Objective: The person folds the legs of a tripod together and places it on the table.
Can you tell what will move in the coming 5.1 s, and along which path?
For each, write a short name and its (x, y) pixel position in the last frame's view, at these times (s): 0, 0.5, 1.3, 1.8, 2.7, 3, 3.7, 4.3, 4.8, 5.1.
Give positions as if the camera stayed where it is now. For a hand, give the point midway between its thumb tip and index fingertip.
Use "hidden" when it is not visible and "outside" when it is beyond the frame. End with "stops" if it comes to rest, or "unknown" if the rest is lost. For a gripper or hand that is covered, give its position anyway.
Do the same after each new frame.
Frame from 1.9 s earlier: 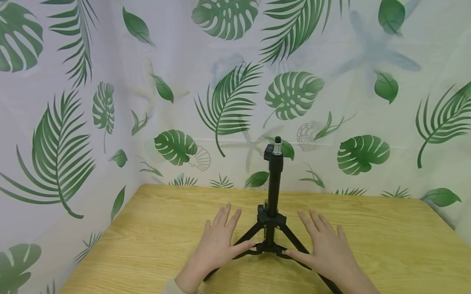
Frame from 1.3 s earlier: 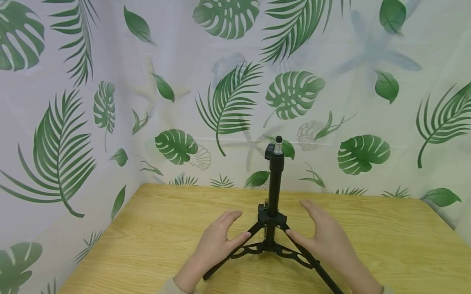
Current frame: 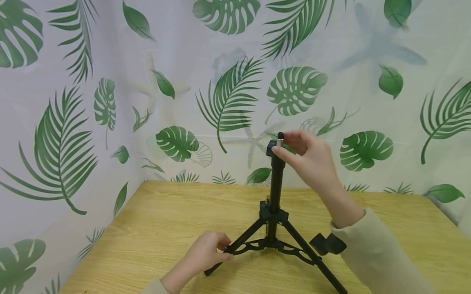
left hand: (241, 243) (239, 245) (242, 245) (245, 244) (252, 237) (257, 234) (263, 228) (266, 227) (268, 226) (270, 225)
right hand: (281, 144) (281, 144) (280, 152) (281, 156) stops

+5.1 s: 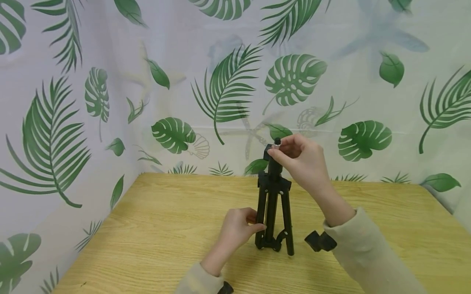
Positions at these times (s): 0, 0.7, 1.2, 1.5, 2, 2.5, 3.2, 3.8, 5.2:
right hand: (278, 149) (283, 151) (295, 183) (291, 197) (290, 209) (290, 220) (287, 219) (284, 217) (286, 215)

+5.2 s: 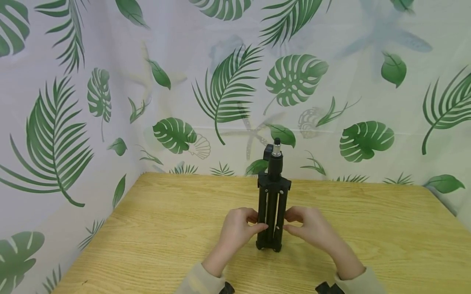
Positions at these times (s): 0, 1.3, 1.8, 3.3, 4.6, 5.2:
left hand: (269, 217) (267, 207) (264, 205) (269, 215) stops
right hand: (286, 216) (287, 205) (288, 206) (288, 216) (282, 214) (279, 214)

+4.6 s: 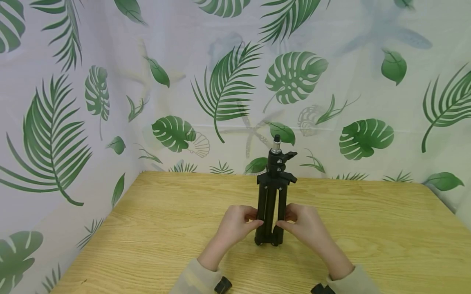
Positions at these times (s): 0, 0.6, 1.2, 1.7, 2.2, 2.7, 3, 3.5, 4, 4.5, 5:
black folding tripod: (272, 199) (271, 200) (272, 199) (272, 199) (271, 199) (272, 199) (272, 199) (259, 193) (261, 204) (266, 213) (266, 217)
left hand: (268, 213) (268, 213) (268, 214) (268, 213) (261, 201) (278, 149) (284, 142) (245, 145) (219, 177) (223, 202) (224, 210)
right hand: (282, 213) (279, 212) (280, 216) (278, 224) (279, 227) (278, 227) (279, 226) (288, 220) (306, 213) stops

